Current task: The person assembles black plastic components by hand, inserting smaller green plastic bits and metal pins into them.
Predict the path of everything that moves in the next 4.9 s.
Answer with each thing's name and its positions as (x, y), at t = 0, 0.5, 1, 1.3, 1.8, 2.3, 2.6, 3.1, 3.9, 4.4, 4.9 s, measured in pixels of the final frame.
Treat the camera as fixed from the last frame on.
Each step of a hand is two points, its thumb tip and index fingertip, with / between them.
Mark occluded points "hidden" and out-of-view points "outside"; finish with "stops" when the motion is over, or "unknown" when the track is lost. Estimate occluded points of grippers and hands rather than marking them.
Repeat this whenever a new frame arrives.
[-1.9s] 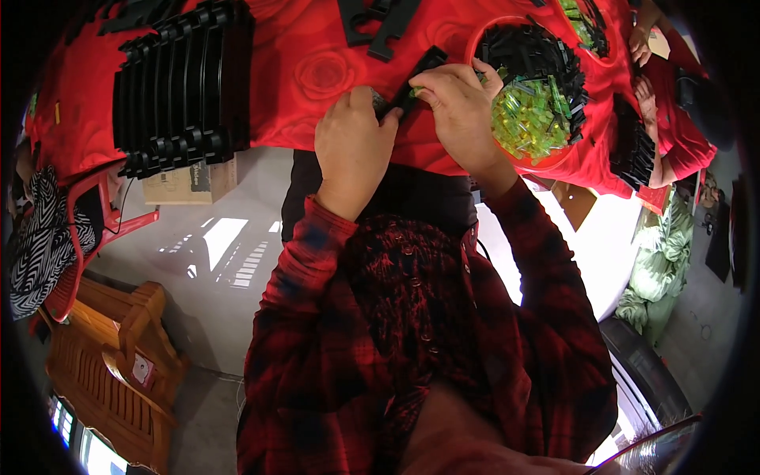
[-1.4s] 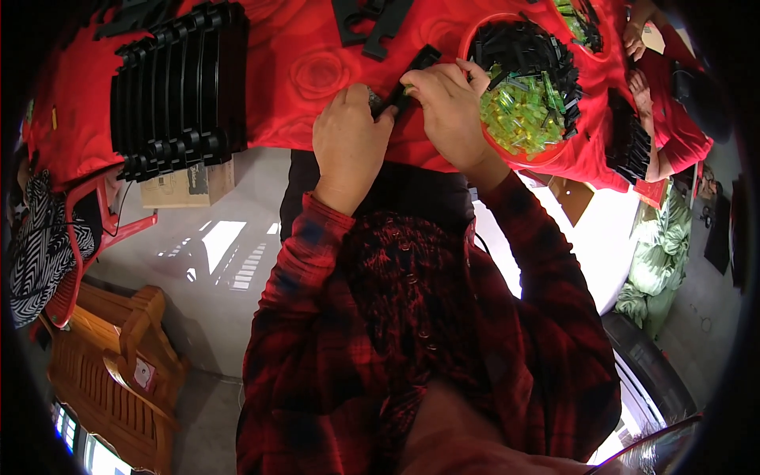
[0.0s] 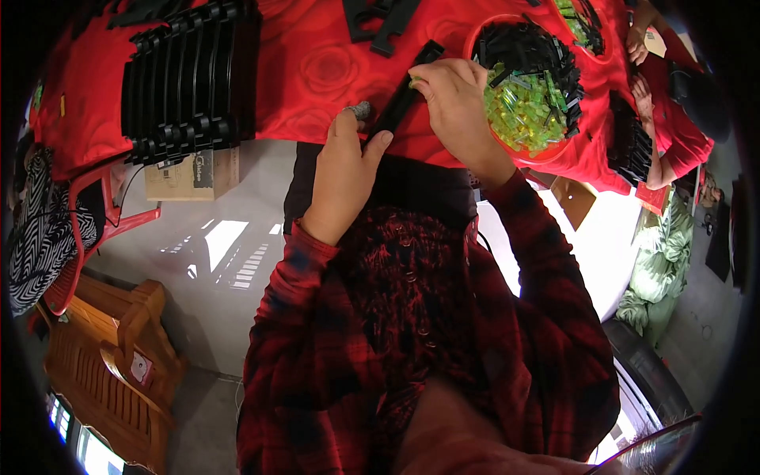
long black plastic component: (394, 107) (395, 110) (396, 112) (410, 102) (422, 100) (435, 120) (389, 109) (383, 110) stops
small translucent green plastic bit: (416, 82) (407, 102) (407, 101) (450, 87) (479, 97) (540, 106) (446, 97) (402, 92) stops
left hand: (384, 132)/(359, 114) (387, 136)/(363, 115) (388, 133)/(368, 114) (407, 137)/(386, 135) (417, 107)/(453, 89) (424, 128)/(432, 102) (385, 131)/(372, 111) (386, 125)/(367, 107) stops
right hand: (419, 84)/(417, 75) (413, 103)/(407, 96) (414, 100)/(405, 89) (457, 90)/(458, 79) (495, 101)/(492, 93) (554, 111)/(552, 101) (454, 98)/(456, 86) (408, 94)/(409, 85) (401, 99)/(405, 90) stops

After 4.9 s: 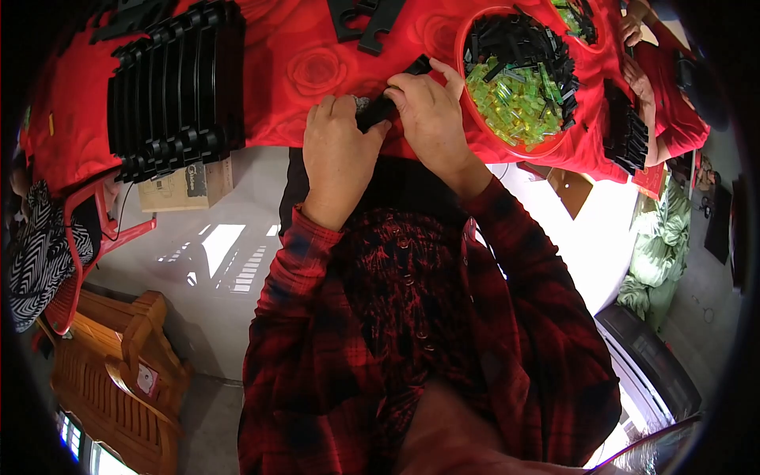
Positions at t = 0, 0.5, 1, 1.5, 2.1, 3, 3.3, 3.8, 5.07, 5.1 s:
long black plastic component: (374, 112) (375, 111) (390, 131) (407, 164) (410, 208) (393, 194) (385, 193) (387, 189) (378, 158) (379, 158)
left hand: (380, 126)/(356, 111) (379, 125)/(355, 107) (403, 149)/(378, 136) (420, 194)/(403, 169) (386, 193)/(426, 195) (380, 189)/(401, 180) (371, 187)/(391, 176) (375, 180)/(380, 164) (350, 184)/(356, 167) (351, 183)/(357, 167)
right hand: (391, 93)/(392, 84) (401, 95)/(402, 86) (516, 94)/(517, 82) (430, 133)/(443, 102) (429, 166)/(444, 127) (405, 218)/(405, 185) (401, 216)/(397, 191) (399, 212)/(399, 188) (383, 175)/(391, 143) (383, 174)/(392, 142)

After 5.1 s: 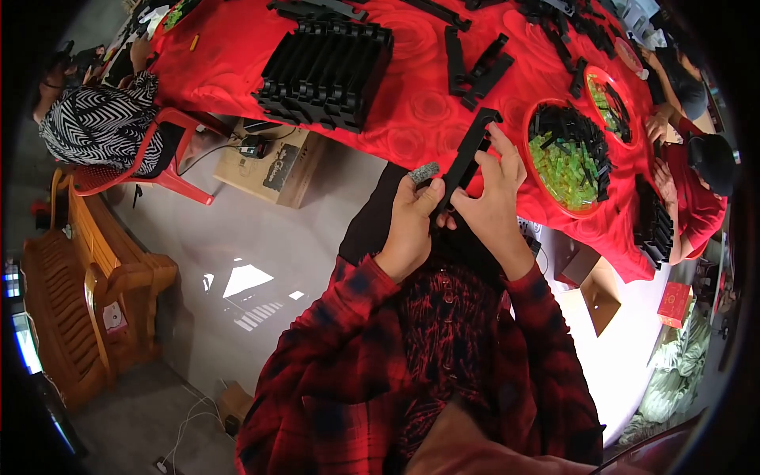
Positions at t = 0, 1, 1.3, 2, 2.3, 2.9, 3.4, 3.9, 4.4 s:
long black plastic component: (461, 169) (443, 163) (426, 149) (394, 91) (385, 92) (392, 64) (363, 78) (367, 86) (379, 76)
left hand: (436, 180)/(441, 175) (419, 170)/(428, 172) (405, 161)/(417, 165) (378, 172)/(385, 172) (384, 173)/(389, 173) (378, 141)/(373, 134) (362, 111)/(381, 114) (357, 114)/(370, 114) (392, 144)/(363, 105)
right hand: (459, 187)/(474, 156) (443, 180)/(458, 153) (430, 165)/(440, 138) (395, 102)/(404, 84) (390, 102)/(396, 84) (404, 73)/(407, 49) (380, 99)/(379, 73) (382, 104)/(382, 80) (387, 94)/(392, 64)

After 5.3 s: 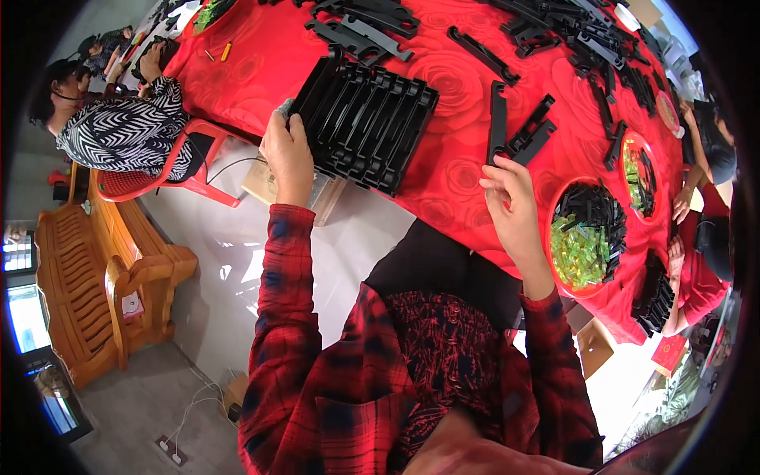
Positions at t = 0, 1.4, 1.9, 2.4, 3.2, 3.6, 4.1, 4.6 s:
long black plastic component: (305, 88) (322, 89) stops
long black plastic component: (498, 122) (498, 122) (499, 118) (490, 131) (500, 193) (509, 214) (523, 254) (521, 211)
left hand: (295, 117)/(292, 114) (381, 155)/(368, 131) (505, 132)/(485, 105) (486, 131)/(477, 123) (490, 192)/(489, 181) (493, 240)/(498, 210) (495, 250)/(507, 247) (495, 208)/(509, 209)
right hand: (492, 192)/(487, 172) (491, 221)/(484, 209) (491, 227)/(483, 216) (491, 227)/(483, 216) (522, 224)/(504, 212) (548, 239)/(533, 239) (571, 242)/(557, 241) (569, 244)/(583, 247)

